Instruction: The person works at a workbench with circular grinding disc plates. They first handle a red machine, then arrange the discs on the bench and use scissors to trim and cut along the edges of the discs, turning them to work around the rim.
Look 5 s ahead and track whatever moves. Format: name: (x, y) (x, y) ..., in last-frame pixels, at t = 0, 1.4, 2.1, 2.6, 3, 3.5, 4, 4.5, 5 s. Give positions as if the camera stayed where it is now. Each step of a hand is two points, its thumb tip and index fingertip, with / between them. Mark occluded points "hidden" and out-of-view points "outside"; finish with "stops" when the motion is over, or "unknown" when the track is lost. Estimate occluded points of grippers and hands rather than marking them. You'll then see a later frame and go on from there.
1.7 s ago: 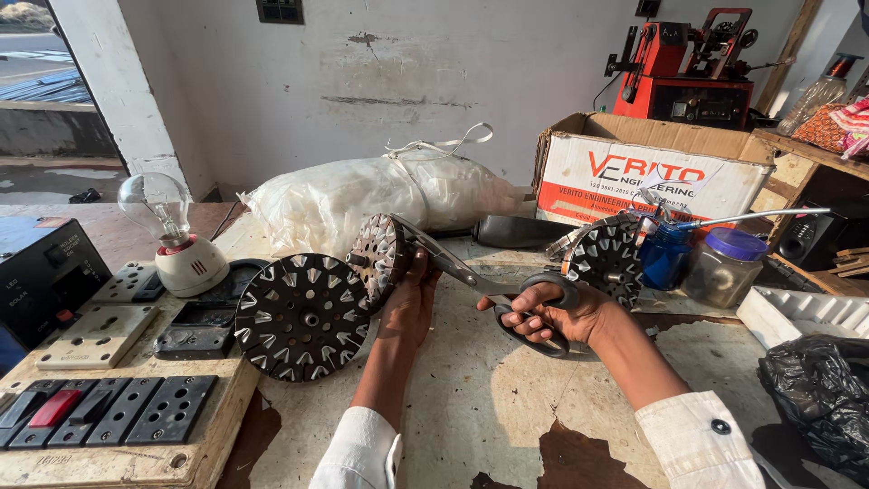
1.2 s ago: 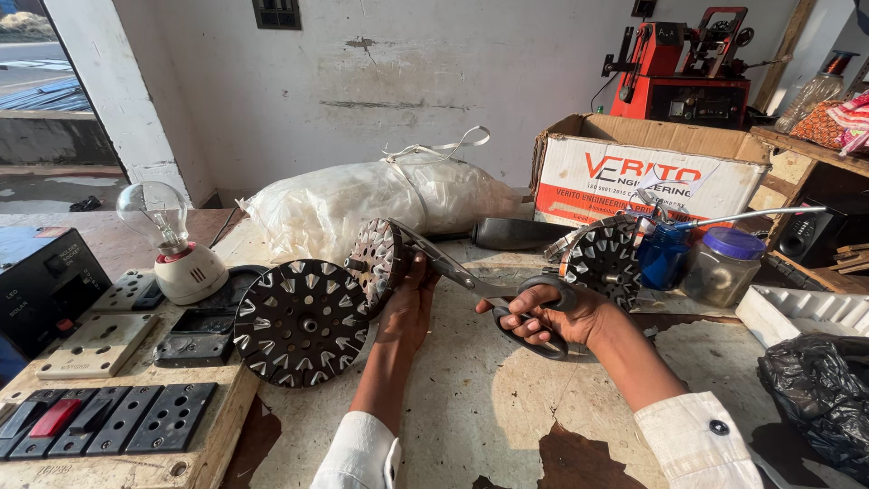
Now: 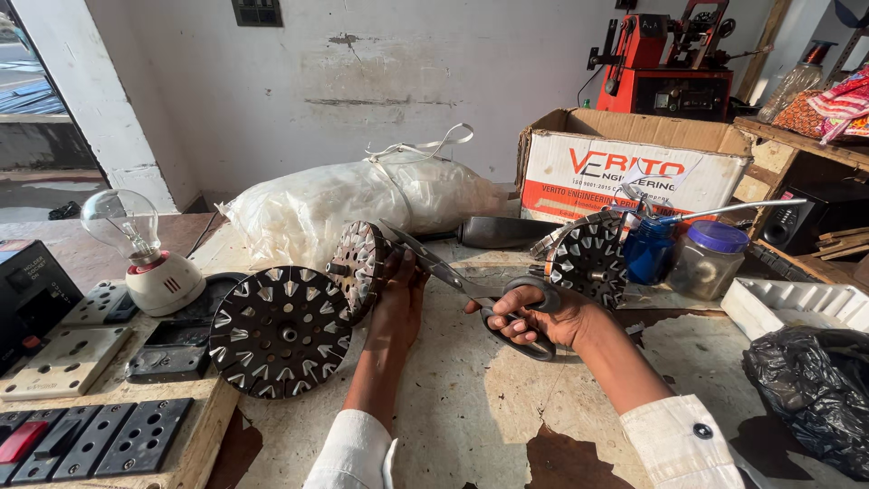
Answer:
large black-handled scissors: (459, 283) (459, 280) (452, 279) (451, 280) (452, 279) (445, 280) stops
right hand: (499, 309)/(471, 309) (508, 280)/(466, 308) (499, 281)/(463, 310) (498, 282)/(461, 311) (500, 285)/(461, 311) (510, 274)/(450, 316) stops

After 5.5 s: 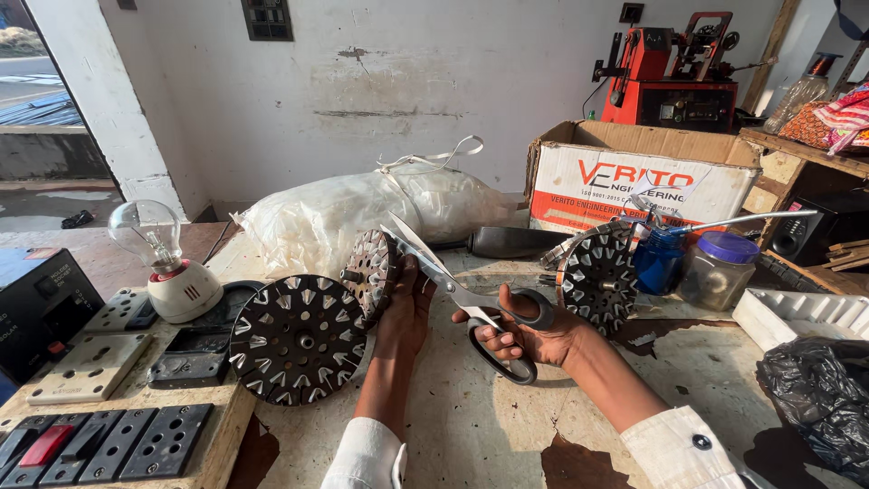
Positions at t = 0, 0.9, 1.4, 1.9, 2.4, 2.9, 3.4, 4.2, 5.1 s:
large black-handled scissors: (451, 285) (457, 284) (456, 283) (458, 281) (457, 283) (481, 253) (526, 248) (522, 244) (470, 272)
left hand: (412, 244)/(410, 239) (417, 244)/(417, 232) (418, 246)/(420, 235) (423, 245)/(427, 238) (421, 246)/(426, 238) (422, 245)/(433, 238) (430, 247)/(436, 240) (435, 250)/(433, 248) (417, 247)/(417, 239)
right hand: (508, 286)/(457, 321) (521, 287)/(462, 318) (526, 287)/(463, 318) (526, 285)/(461, 316) (519, 295)/(463, 316) (516, 281)/(474, 282) (508, 266)/(510, 256) (500, 270)/(502, 258) (509, 324)/(497, 266)

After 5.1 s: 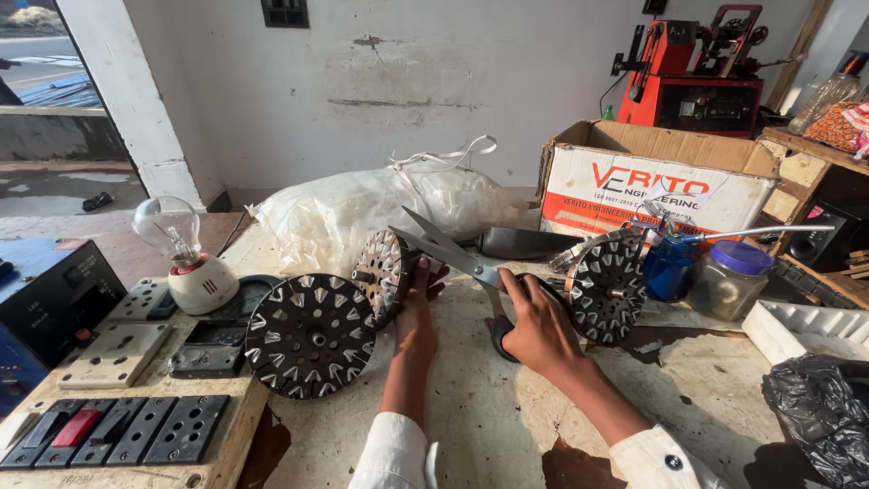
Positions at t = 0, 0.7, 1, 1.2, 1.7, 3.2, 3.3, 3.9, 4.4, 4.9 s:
large black-handled scissors: (478, 270) (487, 267) (489, 265) (490, 264) stops
left hand: (426, 245)/(426, 237) (440, 227)/(435, 210) (433, 226)/(430, 211) (434, 225)/(434, 210) (435, 225)/(436, 210) (435, 224)/(437, 208) (435, 225)/(438, 209) (434, 223)/(439, 206) (437, 224)/(447, 209) (447, 226)/(458, 211)
right hand: (515, 323)/(505, 266) (523, 329)/(515, 266) (524, 327)/(520, 265) (527, 323)/(521, 265) (531, 322)/(521, 266) (535, 321)/(525, 264) (534, 319)/(524, 262) (528, 315)/(523, 259) (528, 321)/(525, 261) (515, 317)/(524, 261)

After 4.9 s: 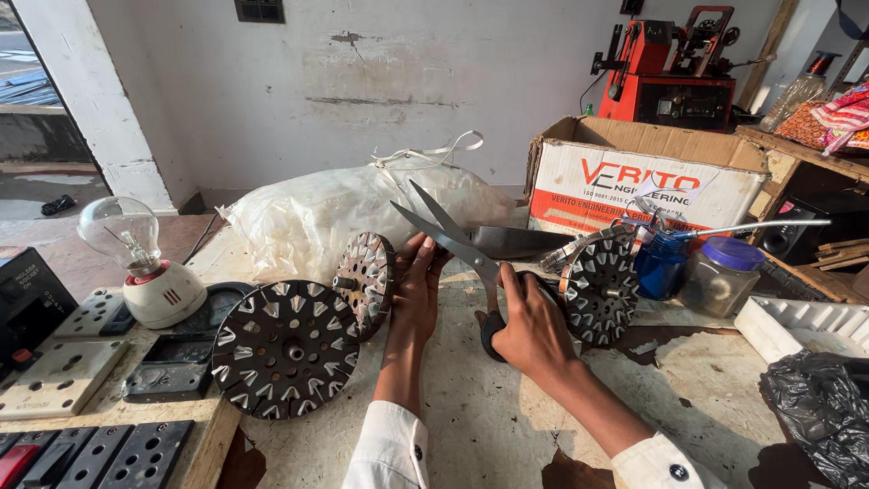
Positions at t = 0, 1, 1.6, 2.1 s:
left hand: (430, 226)/(441, 211) (429, 228)/(437, 214) (420, 226)/(425, 211) (479, 257)/(480, 242)
right hand: (501, 320)/(509, 262) (476, 321)/(503, 271) (479, 318)/(502, 268) (473, 322)/(506, 258)

